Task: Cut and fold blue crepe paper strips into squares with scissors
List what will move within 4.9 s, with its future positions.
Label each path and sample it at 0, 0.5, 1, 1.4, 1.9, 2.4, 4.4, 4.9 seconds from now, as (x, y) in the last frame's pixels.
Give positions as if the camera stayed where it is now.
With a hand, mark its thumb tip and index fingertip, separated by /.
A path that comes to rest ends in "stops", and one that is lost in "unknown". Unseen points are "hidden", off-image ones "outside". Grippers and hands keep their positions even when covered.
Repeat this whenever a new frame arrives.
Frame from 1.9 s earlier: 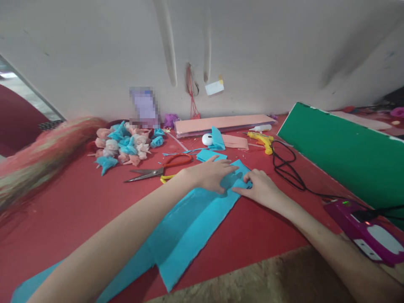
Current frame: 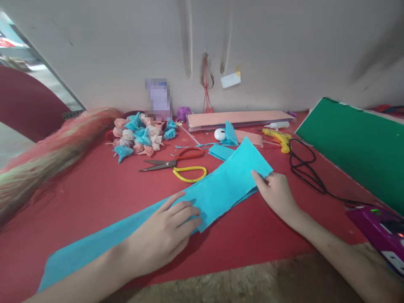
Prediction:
folded blue crepe paper piece: (229, 183) (203, 202) (204, 202) (202, 203) (205, 203) (206, 203) (210, 205) (231, 135)
left hand: (189, 226)/(203, 226) (186, 244)/(200, 232) (186, 244)/(199, 233) (183, 242)/(197, 233) (186, 243)/(199, 219) (187, 242)/(199, 218) unknown
right hand: (252, 172)/(255, 187) (227, 209)/(205, 194) (224, 210)/(202, 195) (214, 224)/(200, 200) (208, 235)/(200, 199) (210, 226)/(208, 190) (224, 191)/(235, 191) (241, 136)/(242, 133)

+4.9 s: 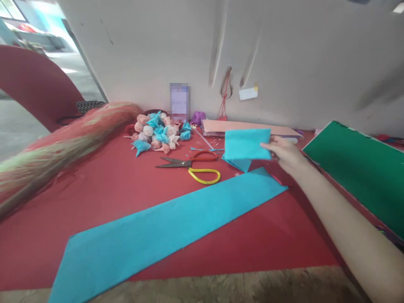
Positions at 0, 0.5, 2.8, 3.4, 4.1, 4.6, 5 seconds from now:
long blue crepe paper strip: (174, 226) (174, 213) hidden (168, 225) (143, 210) (136, 211) (136, 211)
scissors with red and yellow handles: (188, 164) (188, 164) (188, 164) (188, 164) (198, 160) stops
right hand: (257, 146)/(257, 143) (239, 162)/(237, 162) (251, 183)/(242, 174) (212, 169)/(196, 157) (208, 170)/(203, 155) (202, 275)/(194, 227) (228, 244)/(224, 208)

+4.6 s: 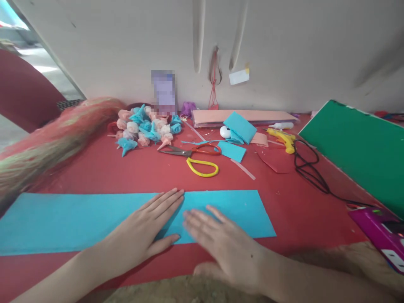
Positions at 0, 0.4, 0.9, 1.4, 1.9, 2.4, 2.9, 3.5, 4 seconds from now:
long blue crepe paper strip: (120, 217) (120, 217) (120, 217) (120, 217) (120, 217) (120, 217) (131, 215) (142, 216) (139, 217)
scissors with red and yellow handles: (189, 154) (189, 154) (189, 154) (189, 154) (187, 153) (265, 156) (295, 166) (298, 199) (294, 214)
left hand: (175, 235)/(185, 199) (175, 238)/(185, 200) (177, 238)/(186, 198) (175, 236)/(186, 198) (172, 225)/(178, 201) (168, 215)/(178, 201) (210, 198)/(213, 192) (245, 195)/(243, 194) (245, 190)/(240, 196)
right hand: (195, 274)/(187, 225) (221, 239)/(218, 202) (259, 225)/(247, 194) (236, 173)/(222, 166) (197, 160)/(196, 151) (269, 172)/(259, 154) (287, 180)/(277, 167) (317, 204)/(287, 191) (319, 216)/(282, 209)

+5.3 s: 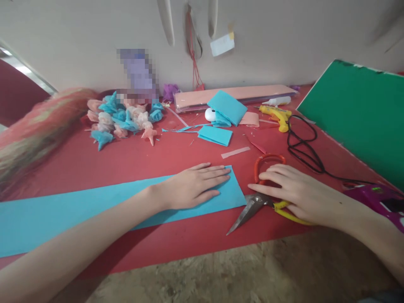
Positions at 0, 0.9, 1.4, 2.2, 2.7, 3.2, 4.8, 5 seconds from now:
scissors with red and yellow handles: (260, 200) (271, 191) (261, 192) (264, 194) (249, 199) (249, 203) hidden (226, 207)
right hand: (280, 194)/(251, 189) (289, 184)/(265, 186) (274, 188)/(252, 181) (284, 191)/(260, 183) (271, 193)/(246, 187) (272, 193)/(251, 193) unknown

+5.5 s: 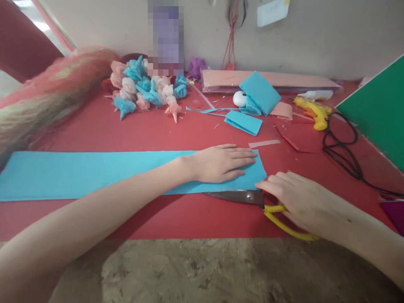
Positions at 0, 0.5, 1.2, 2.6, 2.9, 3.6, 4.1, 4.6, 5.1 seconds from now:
long blue crepe paper strip: (139, 167) (149, 174) (149, 177) (149, 179) (149, 180) (149, 180) (149, 180) (151, 180) (194, 172)
scissors with red and yellow handles: (256, 198) (271, 197) (272, 197) (256, 198) (251, 197) (251, 201) (240, 202) (244, 204) (287, 200)
left hand: (243, 173)/(257, 161) (204, 174)/(219, 172) (200, 180)/(217, 174) (200, 180)/(217, 174) (200, 181)/(217, 175) (200, 181)/(217, 175) (201, 181)/(217, 174) (198, 180)/(218, 173) (201, 186)/(218, 180)
right hand: (279, 194)/(255, 187) (298, 195)/(265, 187) (294, 197)/(260, 178) (278, 198)/(252, 184) (271, 192)/(246, 183) (270, 201)/(249, 187) (255, 196)/(240, 192) (263, 197)/(234, 190) (306, 198)/(272, 188)

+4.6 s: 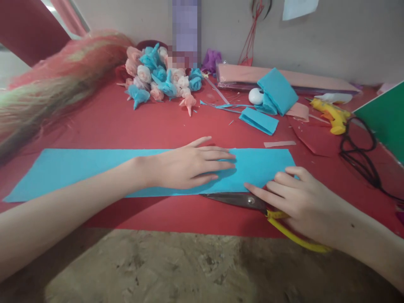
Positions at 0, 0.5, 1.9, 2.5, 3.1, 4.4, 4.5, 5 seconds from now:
long blue crepe paper strip: (167, 172) (211, 167) stops
scissors with red and yellow handles: (259, 203) (302, 201) (281, 195) (284, 197) (276, 195) (266, 195) stops
right hand: (280, 197)/(249, 188) (323, 201)/(286, 188) (300, 196)/(272, 175) (309, 192)/(277, 187) (295, 195)/(269, 179) (285, 188)/(263, 182) (285, 189)/(265, 184) (284, 192)/(261, 183)

